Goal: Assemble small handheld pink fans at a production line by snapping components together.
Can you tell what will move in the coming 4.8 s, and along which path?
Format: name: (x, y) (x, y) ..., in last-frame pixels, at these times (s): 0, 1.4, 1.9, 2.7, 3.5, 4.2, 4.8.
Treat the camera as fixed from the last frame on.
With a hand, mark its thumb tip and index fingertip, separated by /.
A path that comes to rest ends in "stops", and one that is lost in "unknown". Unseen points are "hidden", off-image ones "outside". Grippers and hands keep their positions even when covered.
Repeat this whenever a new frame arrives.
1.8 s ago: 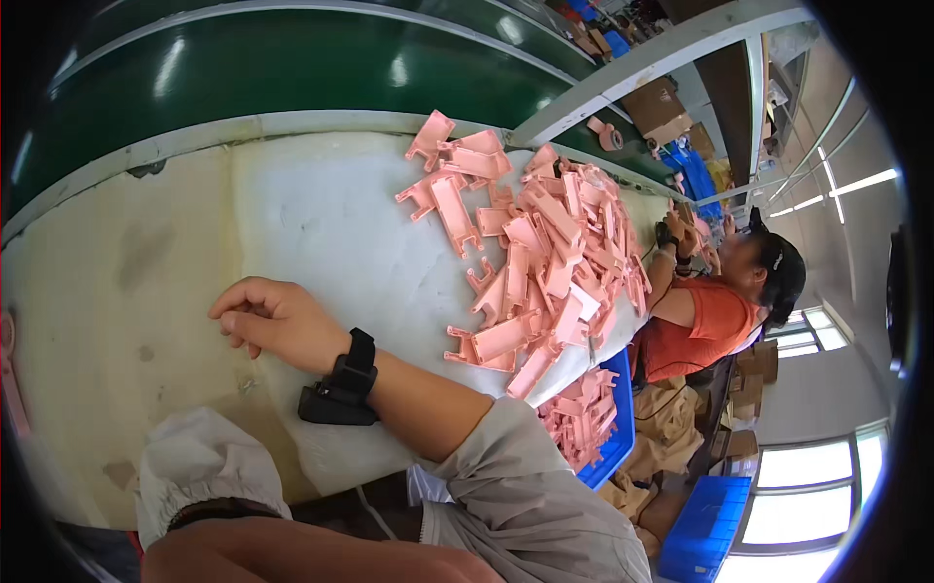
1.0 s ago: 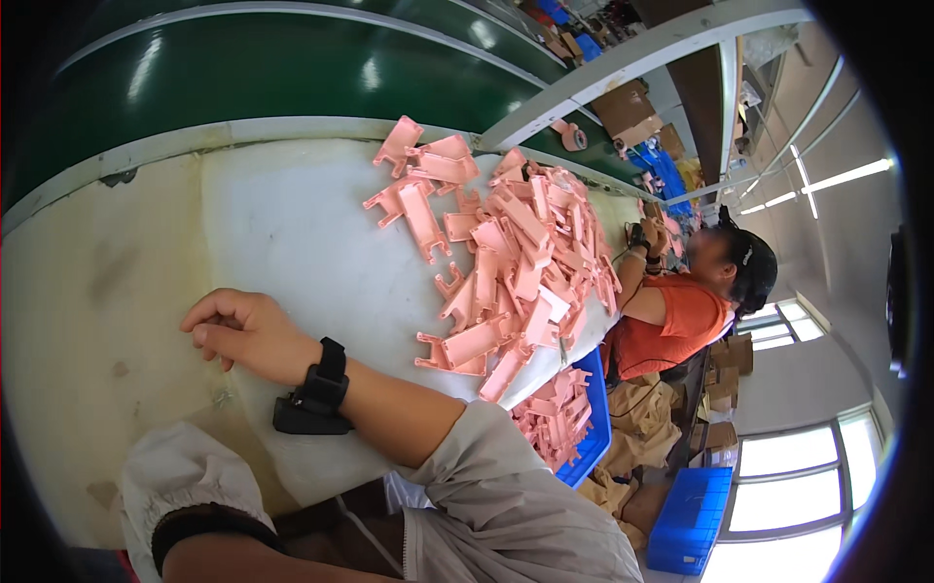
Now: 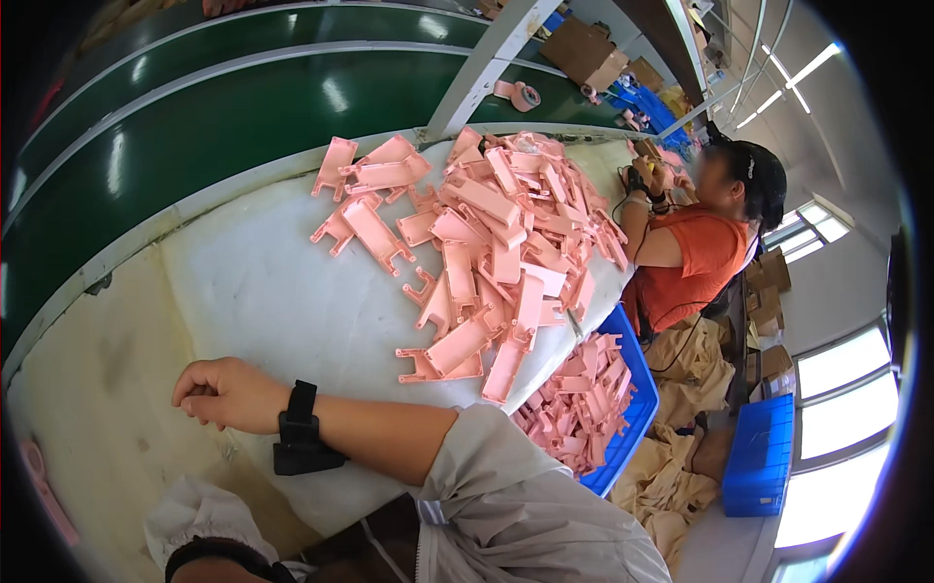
right hand: (191, 407)/(184, 405) (189, 407)/(184, 406) (190, 407)/(185, 406) (189, 408)/(183, 407) (182, 348)/(170, 376) (219, 364)/(194, 401) (215, 346)/(189, 371)

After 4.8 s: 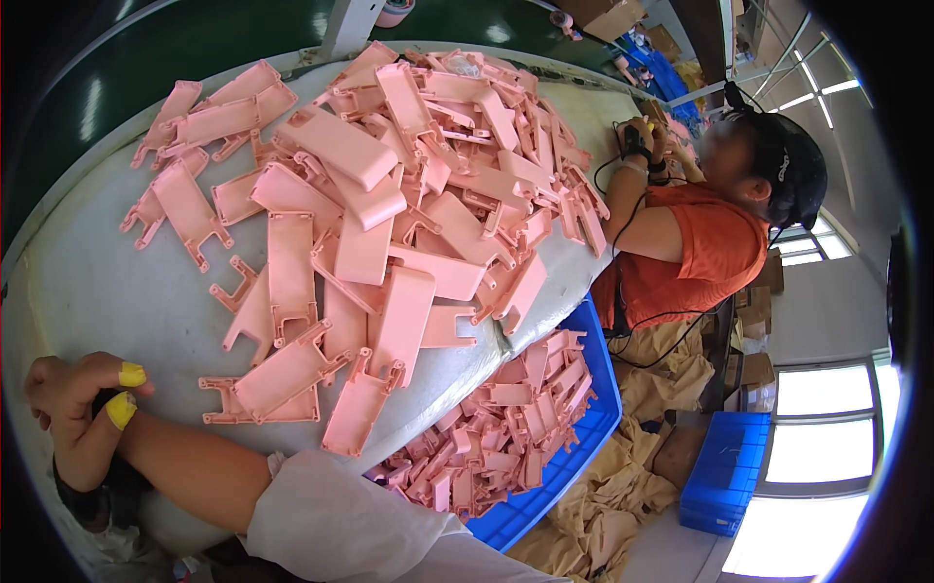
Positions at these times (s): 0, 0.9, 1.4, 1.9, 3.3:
left hand: (127, 405)/(131, 379) (128, 408)/(132, 381) (134, 413)/(137, 384) (138, 416)/(136, 386) (168, 417)/(173, 393)
right hand: (40, 379)/(39, 396) (99, 412)/(29, 397) (32, 373)/(38, 387) (35, 399)/(38, 400) (52, 386)/(51, 388)

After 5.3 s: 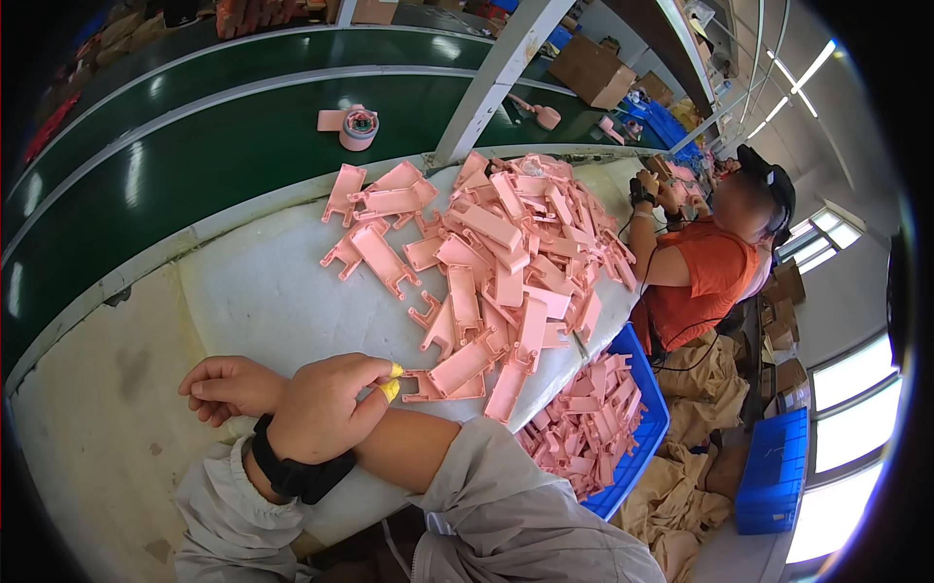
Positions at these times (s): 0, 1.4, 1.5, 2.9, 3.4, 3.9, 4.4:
pink handheld fan with battery handle: (353, 127) (353, 127) (353, 127) (248, 346) (261, 345) (304, 346) (303, 351)
left hand: (385, 391)/(392, 372) (219, 237)/(222, 219) (226, 240)/(230, 226) (159, 360)/(201, 345) (172, 390)/(204, 384) (222, 420)/(233, 409) (236, 428)/(226, 408)
right hand: (196, 387)/(189, 389) (266, 211)/(261, 191) (280, 188)/(275, 168) (243, 331)/(227, 329) (270, 337)/(244, 312) (283, 368)/(267, 343) (284, 377)/(257, 348)

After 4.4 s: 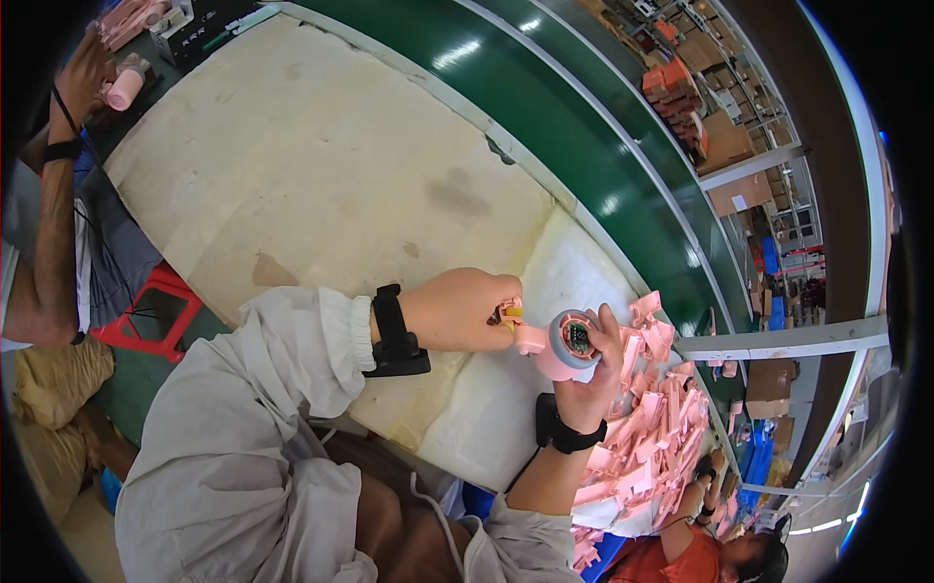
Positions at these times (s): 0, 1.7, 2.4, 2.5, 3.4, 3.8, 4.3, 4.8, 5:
pink handheld fan with battery handle: (540, 341) (512, 278) (501, 251) (494, 246) (502, 240) (489, 237) (469, 314) (502, 411) (502, 417)
left hand: (504, 333)/(508, 314) (517, 287)/(524, 284) (501, 262)/(510, 252) (497, 255)/(507, 248) (475, 231)/(495, 217) (479, 240)/(489, 221) (492, 332)/(508, 303) (503, 410)/(525, 407) (502, 412)/(529, 408)
right hand: (551, 349)/(591, 330) (629, 319)/(632, 308) (565, 328)/(592, 311) (562, 324)/(590, 296) (515, 315)/(510, 295) (490, 315)/(494, 314) (513, 327)/(538, 298) (531, 317)/(557, 294) (524, 320)/(550, 294)

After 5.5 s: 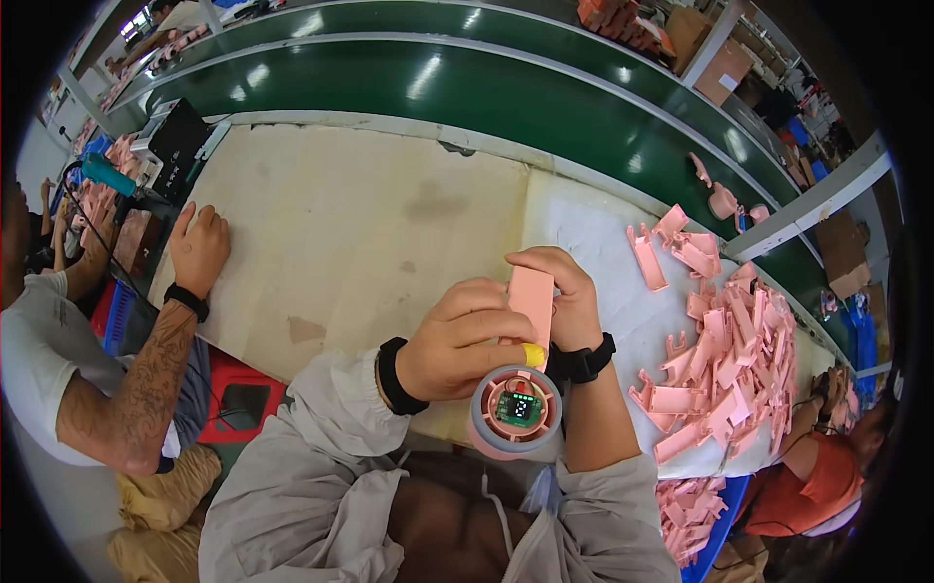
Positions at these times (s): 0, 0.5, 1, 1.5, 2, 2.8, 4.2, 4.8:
pink handheld fan with battery handle: (521, 379) (522, 374) (523, 376) (524, 378) (526, 377) (520, 361) (641, 165) (608, 151)
pink handheld fan with battery handle: (715, 191) (715, 191) (715, 191) (715, 191) (715, 191) (715, 191) (643, 163) (609, 151)

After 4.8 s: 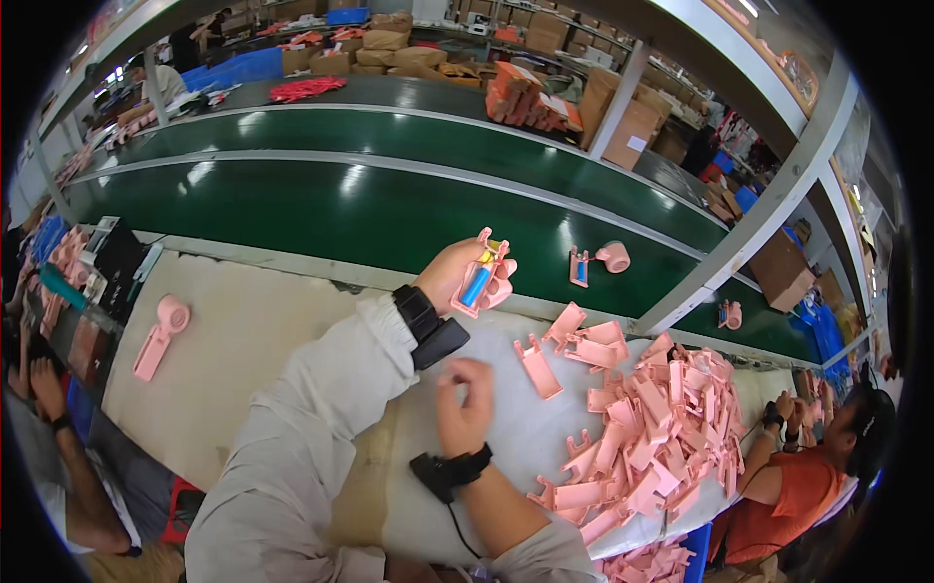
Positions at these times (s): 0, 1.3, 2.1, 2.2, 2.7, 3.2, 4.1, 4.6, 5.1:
pink handheld fan with battery handle: (485, 277) (411, 426) (406, 431) (409, 431) (408, 451) (365, 387) (341, 385) (344, 387) (354, 391)
pink handheld fan with battery handle: (485, 277) (393, 431) (390, 435) (391, 437) (381, 460) (348, 394) (320, 396) (325, 397) (337, 403)
left hand: (492, 250)/(503, 254) (368, 411)/(381, 413) (383, 438)/(379, 425) (385, 444)/(382, 429) (397, 471)/(386, 459) (362, 391)/(387, 380) (353, 392)/(367, 370) (355, 395)/(367, 368) (370, 411)/(382, 383)
right hand: (440, 378)/(447, 363) (436, 430)/(434, 402) (433, 437)/(425, 408) (426, 457)/(432, 406) (424, 468)/(413, 423) (533, 367)/(551, 338) (369, 441)/(359, 391) (379, 435)/(381, 383) (389, 432)/(390, 379)

